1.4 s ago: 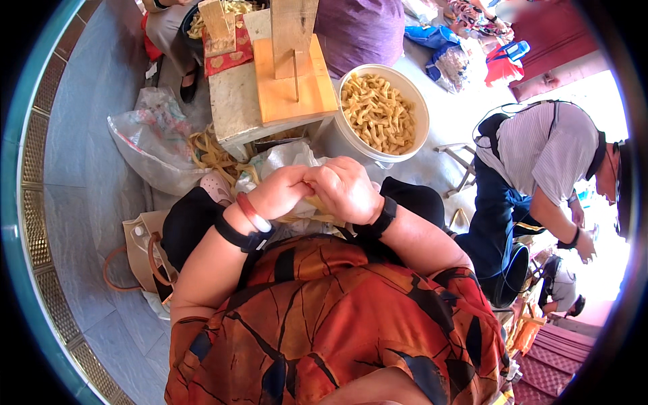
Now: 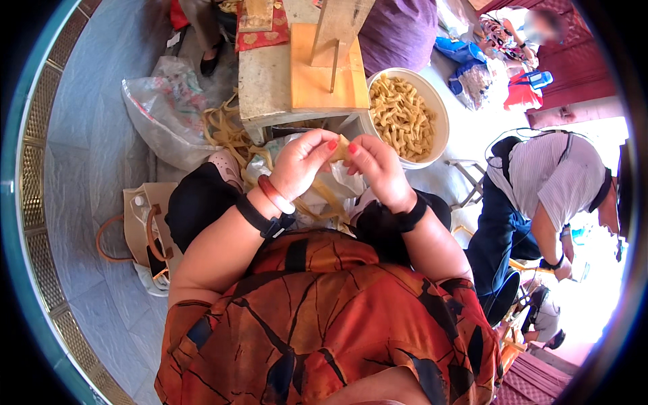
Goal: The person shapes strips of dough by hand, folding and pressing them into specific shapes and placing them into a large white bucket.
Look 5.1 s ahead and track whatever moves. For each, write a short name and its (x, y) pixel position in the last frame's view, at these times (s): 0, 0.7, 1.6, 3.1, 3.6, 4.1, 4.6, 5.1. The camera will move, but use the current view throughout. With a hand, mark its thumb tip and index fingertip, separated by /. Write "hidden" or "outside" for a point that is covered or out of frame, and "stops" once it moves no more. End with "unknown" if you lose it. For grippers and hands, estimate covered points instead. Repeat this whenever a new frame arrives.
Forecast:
long yellow dough strip: (340, 150) (324, 154) (340, 126) (350, 157) (343, 150) (326, 139) (328, 136) (325, 78)
left hand: (335, 147)/(341, 144) (324, 121)/(328, 122) (332, 121)/(330, 128) (342, 156)/(343, 145) (341, 151)/(346, 145) (315, 103)/(315, 106) (322, 113)/(322, 119) (311, 66)/(303, 73)
right hand: (348, 155)/(350, 158) (339, 168)/(348, 163) (385, 123)/(381, 98) (352, 170)/(348, 143) (353, 158)/(352, 153) (348, 160)/(343, 175) (356, 147)/(360, 141) (351, 84)/(355, 82)

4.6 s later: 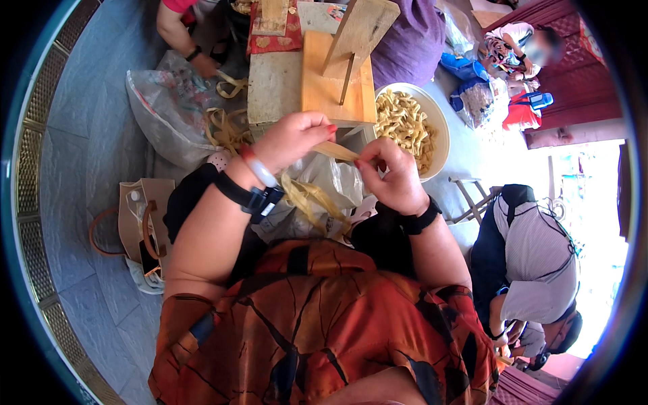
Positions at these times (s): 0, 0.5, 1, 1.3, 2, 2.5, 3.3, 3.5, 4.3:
long yellow dough strip: (334, 151) (335, 91) (332, 177) (339, 136) (356, 174) (355, 159) (351, 174) (342, 164) (348, 107)
left hand: (330, 127)/(330, 133) (322, 77)/(312, 83) (340, 159)/(339, 174) (313, 128)/(330, 125) (347, 173)/(363, 161) (347, 163)/(353, 156) (345, 141)/(349, 139) (346, 136)/(346, 135) (331, 99)/(325, 100)
right hand: (362, 163)/(366, 159) (360, 99)/(363, 97) (362, 177)/(356, 164) (352, 191)/(346, 182) (360, 160)/(348, 151) (368, 175)/(371, 167) (357, 184)/(368, 172) (359, 181)/(370, 177) (376, 117)/(379, 112)

